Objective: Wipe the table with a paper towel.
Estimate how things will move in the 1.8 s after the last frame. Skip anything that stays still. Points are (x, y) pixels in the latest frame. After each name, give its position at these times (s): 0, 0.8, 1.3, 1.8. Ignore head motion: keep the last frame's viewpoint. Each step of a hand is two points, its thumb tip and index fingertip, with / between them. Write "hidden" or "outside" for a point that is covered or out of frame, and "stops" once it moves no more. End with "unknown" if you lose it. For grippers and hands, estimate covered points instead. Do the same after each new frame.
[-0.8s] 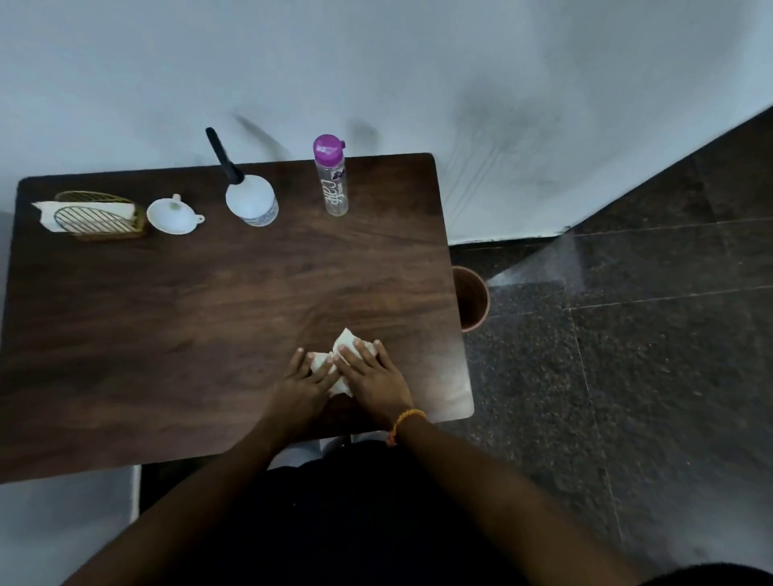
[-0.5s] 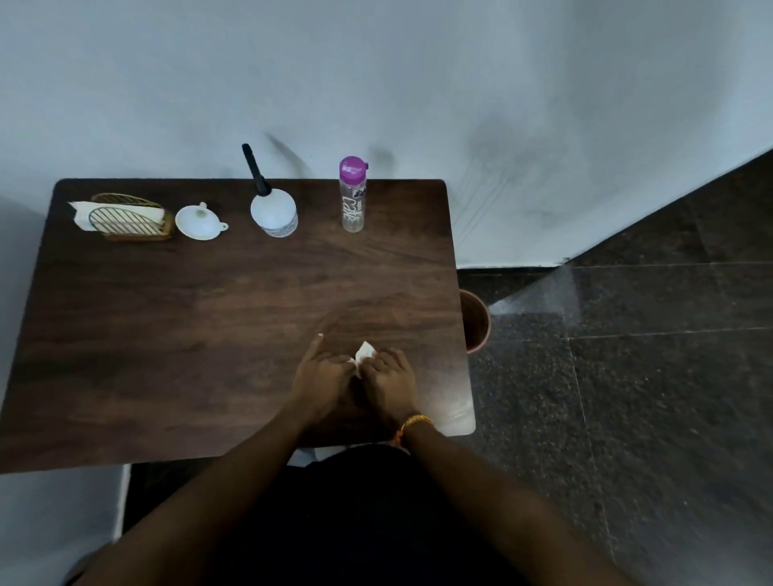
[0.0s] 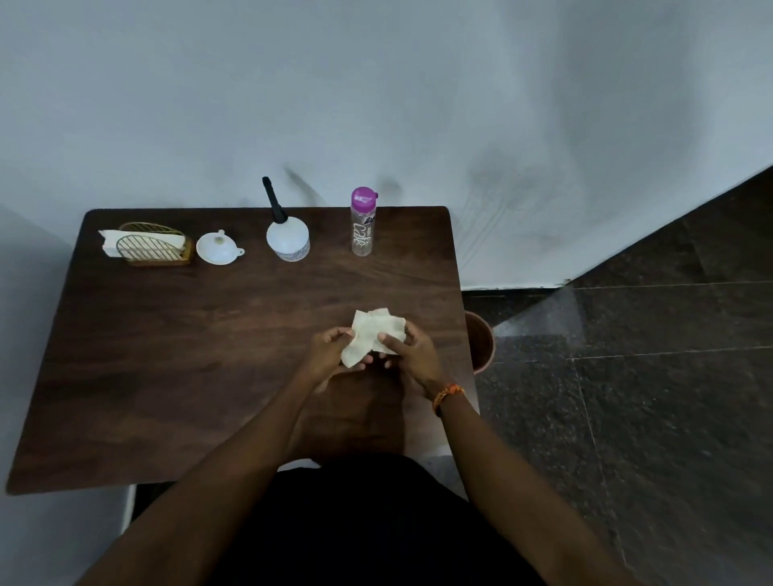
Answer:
white paper towel: (372, 333) (414, 333) (448, 327) (502, 322)
left hand: (354, 333)/(360, 338) (363, 328)/(381, 332) (442, 318)/(439, 308) (511, 314)/(503, 312)
right hand: (379, 337)/(385, 326) (444, 331)/(438, 328) (467, 328)/(458, 322) (514, 314)/(508, 319)

